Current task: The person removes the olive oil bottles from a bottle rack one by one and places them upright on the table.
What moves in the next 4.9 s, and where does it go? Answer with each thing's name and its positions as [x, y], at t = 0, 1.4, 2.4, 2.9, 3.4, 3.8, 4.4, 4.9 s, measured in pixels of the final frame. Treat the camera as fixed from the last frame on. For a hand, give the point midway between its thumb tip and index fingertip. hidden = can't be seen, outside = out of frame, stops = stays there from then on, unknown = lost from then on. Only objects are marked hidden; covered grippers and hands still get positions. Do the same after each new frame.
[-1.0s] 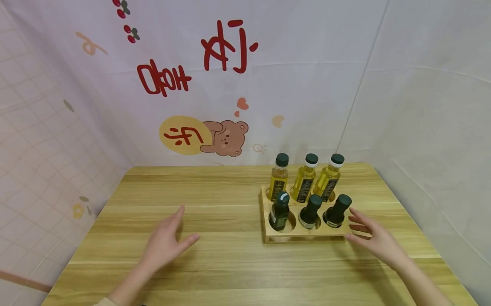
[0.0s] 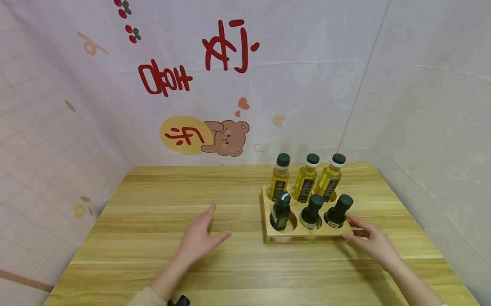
dark olive oil bottle with green label: [281, 212] [281, 212] [281, 212] [281, 212] [279, 204] [261, 190] [219, 182] [206, 184]
left hand: [222, 218] [273, 210] [286, 201] [288, 199] [283, 191] [264, 177] [220, 169] [206, 172]

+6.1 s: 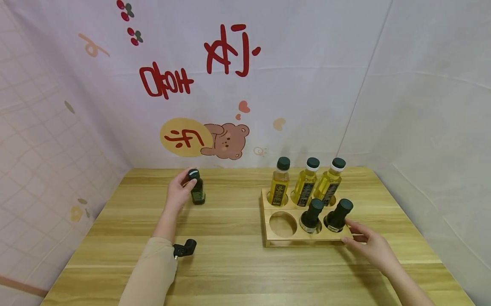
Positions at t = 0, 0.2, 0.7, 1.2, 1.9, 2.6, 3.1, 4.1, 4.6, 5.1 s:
left hand: [195, 174] [194, 174] [190, 174] [185, 180] [188, 194] [222, 205] [252, 213] [295, 213] [307, 209] [315, 208]

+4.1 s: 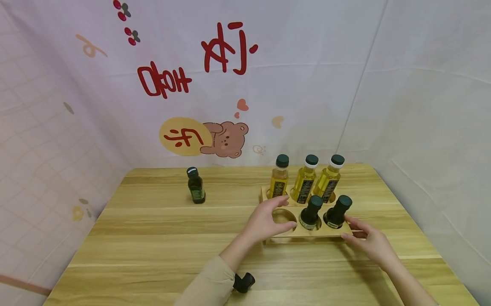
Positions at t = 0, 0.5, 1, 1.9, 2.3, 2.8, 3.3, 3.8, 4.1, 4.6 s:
dark olive oil bottle with white label: [311, 212] [311, 212] [311, 212] [312, 212] [312, 213] [312, 207] [301, 203] [277, 198] [258, 198] [234, 199]
left hand: [294, 211] [306, 207] [314, 205] [320, 202] [320, 203] [319, 194] [309, 189] [281, 184] [262, 183] [237, 185]

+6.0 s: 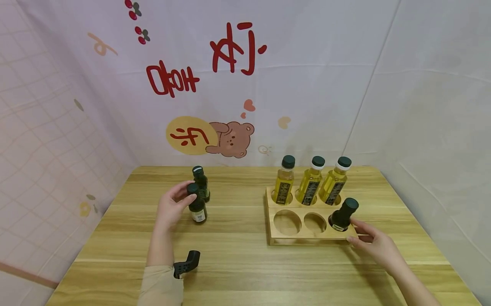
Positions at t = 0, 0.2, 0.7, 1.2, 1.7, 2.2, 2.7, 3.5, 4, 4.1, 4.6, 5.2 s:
left hand: [194, 190] [192, 190] [192, 192] [193, 191] [188, 195] [184, 207] [194, 216] [240, 219] [275, 220] [282, 220] [299, 215] [321, 208]

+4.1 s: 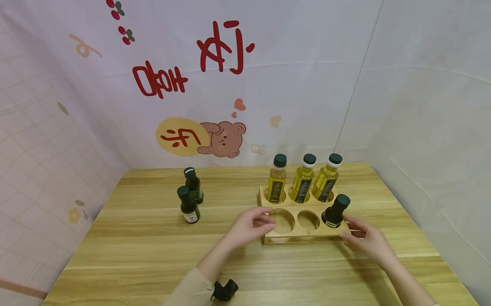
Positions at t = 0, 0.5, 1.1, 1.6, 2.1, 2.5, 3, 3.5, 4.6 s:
dark olive oil bottle with white label: [335, 212] [335, 212] [335, 212] [335, 212] [335, 212] [335, 212] [336, 212] [336, 209] [314, 213]
left hand: [275, 220] [291, 214] [314, 206] [333, 204] [341, 203] [349, 202] [347, 203] [348, 196] [326, 199]

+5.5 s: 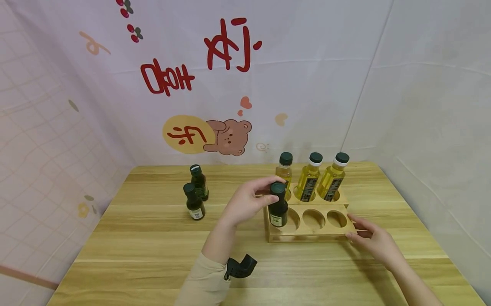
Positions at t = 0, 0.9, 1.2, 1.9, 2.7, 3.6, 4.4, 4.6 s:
dark olive oil bottle with white label: [278, 206] [233, 213] [221, 216] [198, 219] [188, 224] stops
left hand: [284, 191] [235, 199] [221, 202] [197, 206] [186, 212] [181, 211] [181, 190] [189, 189]

